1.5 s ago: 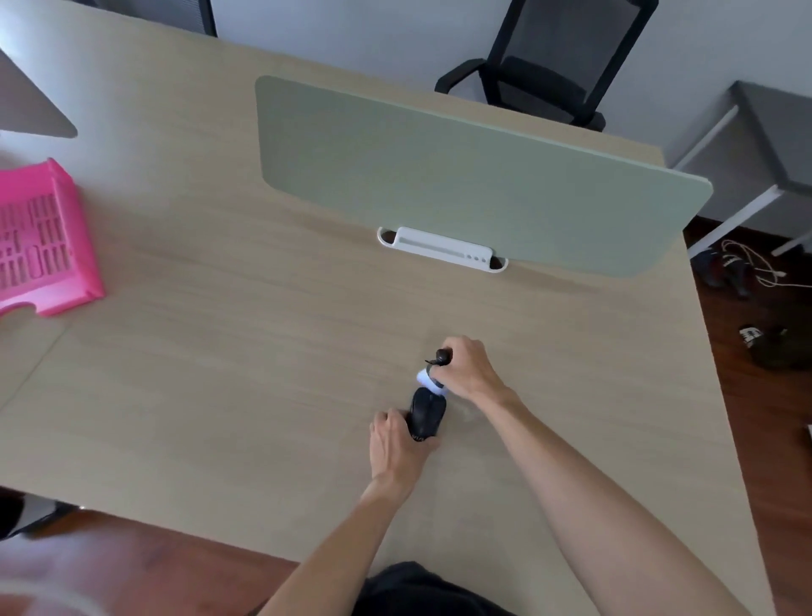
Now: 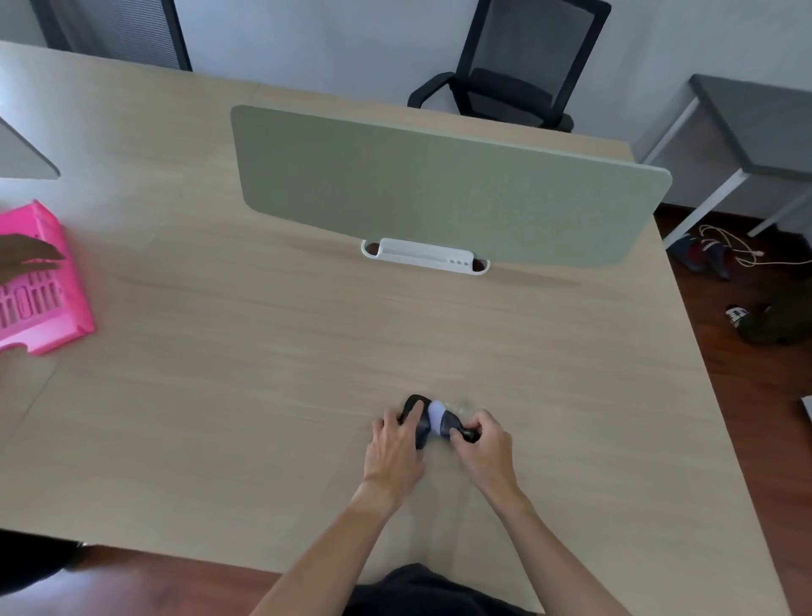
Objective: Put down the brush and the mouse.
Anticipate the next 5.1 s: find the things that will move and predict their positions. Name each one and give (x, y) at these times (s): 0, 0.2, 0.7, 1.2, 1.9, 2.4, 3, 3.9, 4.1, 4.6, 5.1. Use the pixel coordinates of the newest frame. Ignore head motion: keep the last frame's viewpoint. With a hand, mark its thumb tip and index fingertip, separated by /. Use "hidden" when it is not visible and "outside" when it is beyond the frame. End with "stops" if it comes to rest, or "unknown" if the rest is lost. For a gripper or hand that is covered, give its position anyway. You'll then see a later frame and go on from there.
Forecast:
black computer mouse: (416, 419) (419, 420) (415, 421) (419, 423) (417, 416) (416, 420) (416, 422) (434, 414) (433, 417) (437, 410) (435, 410)
black-handled brush with white bristles: (450, 424) (456, 423) (437, 409) (417, 386) (437, 427) (444, 441) (447, 429) (471, 421) (465, 414) (459, 408) (453, 404)
left hand: (413, 450)/(418, 402) (416, 449)/(413, 399) (425, 458)/(396, 398) (425, 460)/(406, 425) (428, 454)/(403, 415) (385, 436)/(408, 393) (387, 424)/(410, 404) (422, 408)/(418, 408) (421, 409)/(424, 407) (446, 430)/(438, 412) (446, 429)/(430, 408)
right hand: (456, 435)/(470, 441) (464, 433)/(474, 439) (448, 412)/(452, 413) (425, 384)/(429, 383) (444, 430)/(455, 432) (455, 454)/(461, 456) (449, 435)/(458, 445) (479, 429)/(485, 433) (476, 420)/(484, 424) (466, 410)/(478, 414) (461, 410)/(471, 412)

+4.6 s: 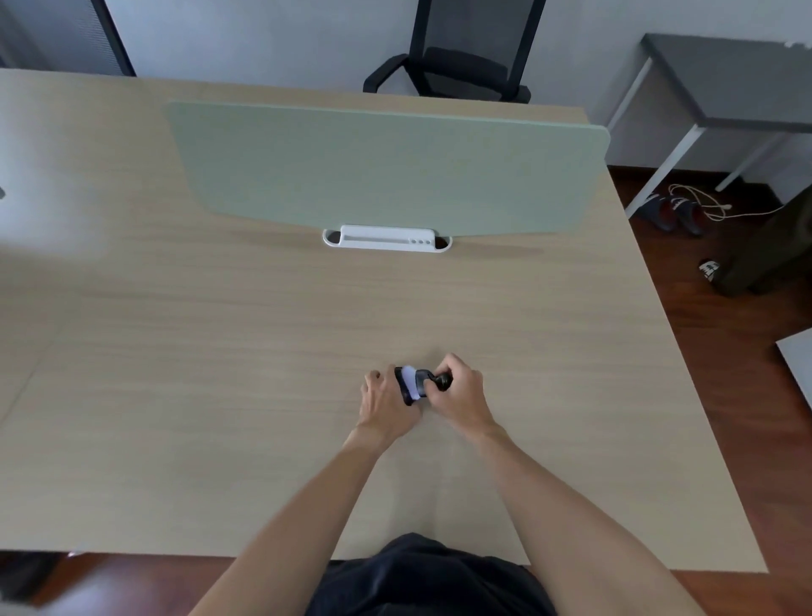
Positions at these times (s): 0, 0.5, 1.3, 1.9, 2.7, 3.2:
black-handled brush with white bristles: (424, 381) (418, 378) (423, 394) (403, 359) (452, 357) (468, 379)
left hand: (414, 404)/(406, 388) (414, 403)/(399, 385) (404, 411)/(377, 373) (402, 418)/(365, 373) (414, 404)/(388, 381) (405, 401)/(380, 383)
right hand: (431, 383)/(442, 385) (426, 383)/(435, 384) (433, 393)/(439, 393) (410, 359)/(413, 359) (461, 369)/(455, 368) (469, 407)/(474, 388)

